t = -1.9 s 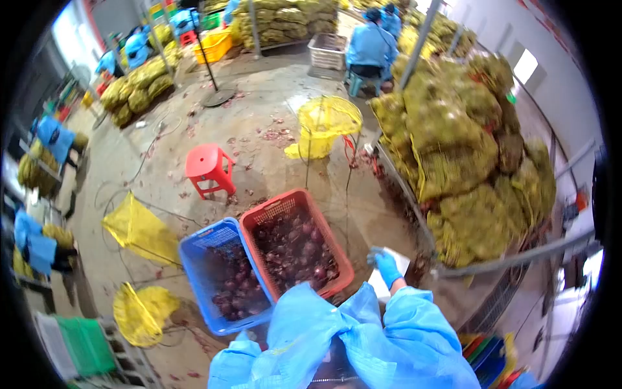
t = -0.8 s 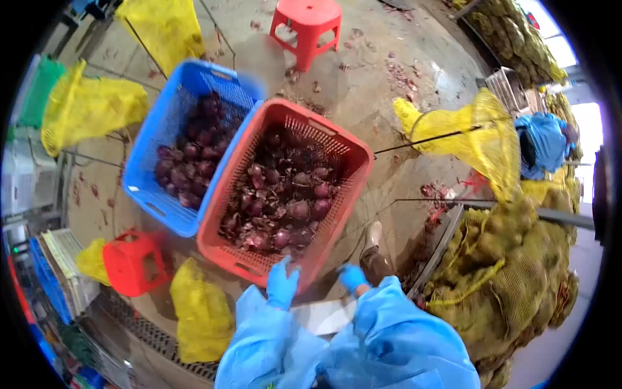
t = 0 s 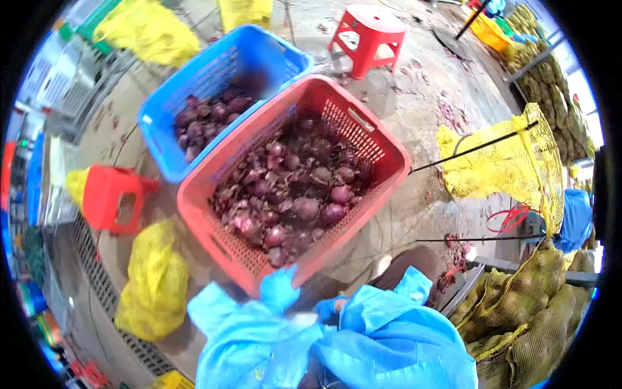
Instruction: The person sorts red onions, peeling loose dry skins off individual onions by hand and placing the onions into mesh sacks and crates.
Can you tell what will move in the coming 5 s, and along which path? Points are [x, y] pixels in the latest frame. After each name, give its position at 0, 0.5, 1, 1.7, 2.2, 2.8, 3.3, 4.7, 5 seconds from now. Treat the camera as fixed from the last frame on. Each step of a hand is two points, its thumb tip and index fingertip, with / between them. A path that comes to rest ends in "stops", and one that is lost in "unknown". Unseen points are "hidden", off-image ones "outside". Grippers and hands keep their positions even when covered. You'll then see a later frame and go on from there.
red onion: [340, 194] [340, 194] [340, 194] [318, 196] [317, 245] [542, 172] hidden hidden hidden
left hand: [298, 283]/[295, 267] [289, 281]/[293, 263] [296, 285]/[294, 266] [297, 285]/[293, 266] [304, 252]/[300, 232] [264, 247]/[258, 234] [286, 254]/[280, 245] [257, 250]/[252, 243] [272, 253]/[267, 246]
right hand: [322, 326]/[319, 317] [342, 284]/[337, 276] [335, 203]/[330, 199] [317, 199]/[321, 191] [317, 260]/[313, 219] [556, 174]/[565, 163] [346, 197]/[337, 190] [552, 164]/[557, 152] [362, 224]/[352, 205]

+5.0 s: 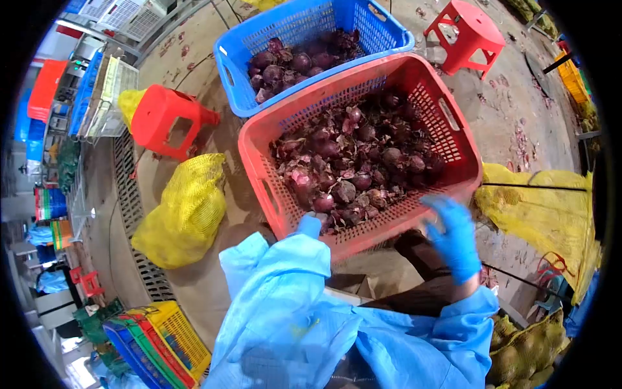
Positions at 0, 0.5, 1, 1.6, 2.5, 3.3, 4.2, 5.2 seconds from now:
red onion: [323, 202] [327, 202] [332, 202] [339, 203] hidden hidden hidden hidden
red onion: [302, 181] [302, 181] [302, 181] [302, 181] [302, 181] [334, 176] hidden hidden
left hand: [321, 219]/[317, 210] [331, 210]/[318, 193] [334, 207]/[325, 195] [325, 187]/[341, 193] [276, 184]/[278, 174] [345, 191]/[334, 161] [287, 179]/[279, 166] [328, 194]/[325, 178]
right hand: [431, 222]/[429, 200] [386, 213]/[381, 196] [395, 217]/[390, 200] [392, 212]/[389, 190] [585, 229]/[595, 218] [429, 197]/[424, 179] unknown

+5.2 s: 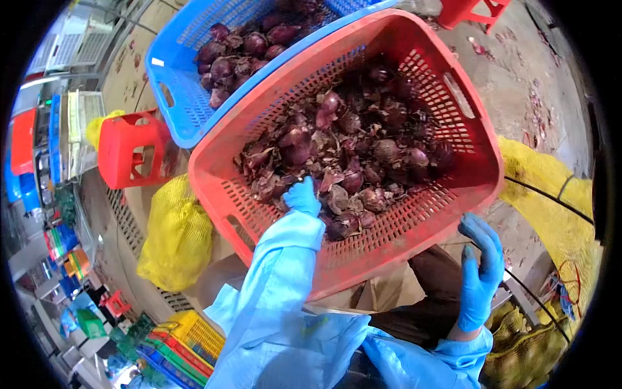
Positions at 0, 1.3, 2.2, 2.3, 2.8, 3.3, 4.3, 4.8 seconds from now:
red onion: [308, 259] [308, 259] [325, 255] [331, 284] hidden hidden hidden hidden
red onion: hidden [313, 206] [313, 206] [313, 206] [313, 206] [313, 206] [307, 200] [251, 135]
left hand: [313, 202]/[307, 182] [280, 233]/[276, 219] [321, 239]/[331, 227] [322, 258]/[341, 242] [296, 283]/[303, 254] [352, 236]/[345, 207] [311, 208]/[324, 188] [249, 143]/[254, 114]

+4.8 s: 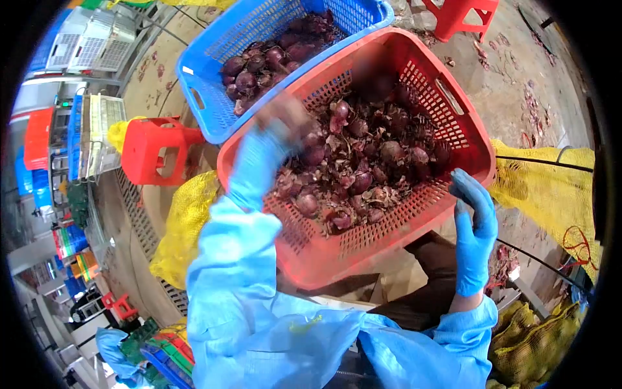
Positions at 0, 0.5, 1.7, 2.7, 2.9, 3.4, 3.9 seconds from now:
red onion: [307, 204] [307, 204] hidden [336, 192] [354, 206] hidden hidden
left hand: [281, 125]/[283, 108] [347, 227]/[341, 205] [320, 216]/[316, 203] [345, 203]/[334, 178] [367, 228]/[350, 184] [345, 249]/[344, 215] [287, 188]/[281, 179]
right hand: [459, 205]/[460, 181] [468, 216]/[468, 190] unknown

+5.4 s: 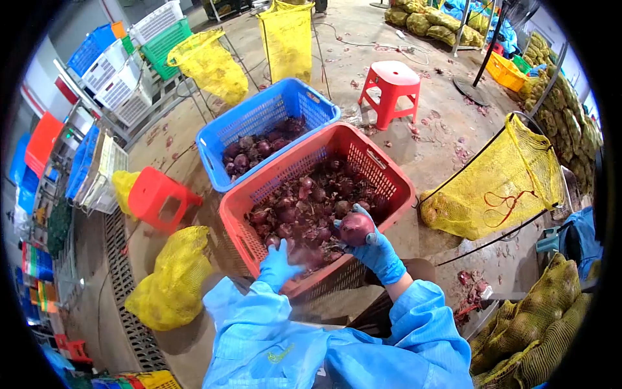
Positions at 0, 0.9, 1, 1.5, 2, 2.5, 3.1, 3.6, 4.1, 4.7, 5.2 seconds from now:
red onion: [356, 229] [298, 245] [293, 245] [233, 117] hidden hidden hidden hidden hidden hidden hidden
red onion: hidden hidden hidden hidden [260, 223] [297, 225] [302, 248] [314, 235] hidden hidden hidden
red onion: hidden hidden hidden hidden hidden hidden hidden hidden [263, 232] [268, 231] [302, 205]
left hand: [305, 260]/[287, 240] [285, 238]/[286, 234] [281, 238]/[281, 235] [254, 232]/[255, 225] [265, 217]/[259, 216] [286, 210]/[303, 213] [282, 235]/[307, 248] [275, 245]/[275, 247] [287, 252]/[287, 248] [282, 262]/[278, 246] [315, 215]/[324, 219]
right hand: [371, 238]/[355, 208] [310, 229]/[295, 237] [308, 228]/[294, 238] [303, 146]/[302, 138] [332, 193]/[328, 184] [302, 237]/[295, 206] [307, 254]/[301, 228] [325, 218]/[312, 216] [344, 180]/[340, 171] [352, 198]/[347, 187] [343, 200]/[337, 188]

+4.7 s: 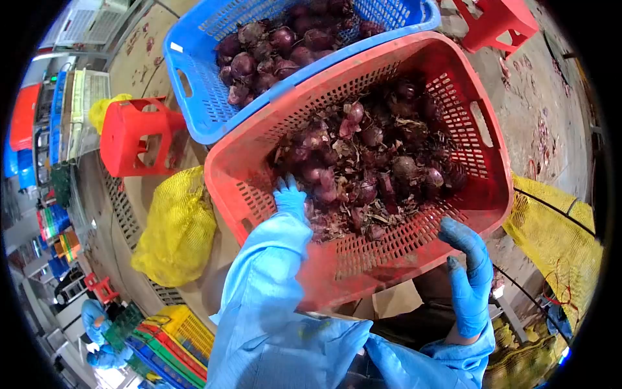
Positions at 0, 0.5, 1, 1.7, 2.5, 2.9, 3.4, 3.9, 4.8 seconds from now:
red onion: [287, 181] [359, 251] [346, 313] hidden hidden hidden hidden hidden hidden
red onion: hidden hidden hidden hidden [323, 198] [339, 199] [478, 321] hidden hidden
left hand: [304, 219]/[300, 193] [373, 234]/[385, 235] [319, 257]/[349, 275] [293, 250]/[314, 259] [333, 209]/[322, 189] [349, 204]/[339, 186] [392, 344]/[409, 290] [278, 230]/[282, 213] [341, 198]/[324, 170]
right hand: [451, 263]/[450, 231] [434, 258]/[433, 228] [355, 287]/[339, 264] unknown

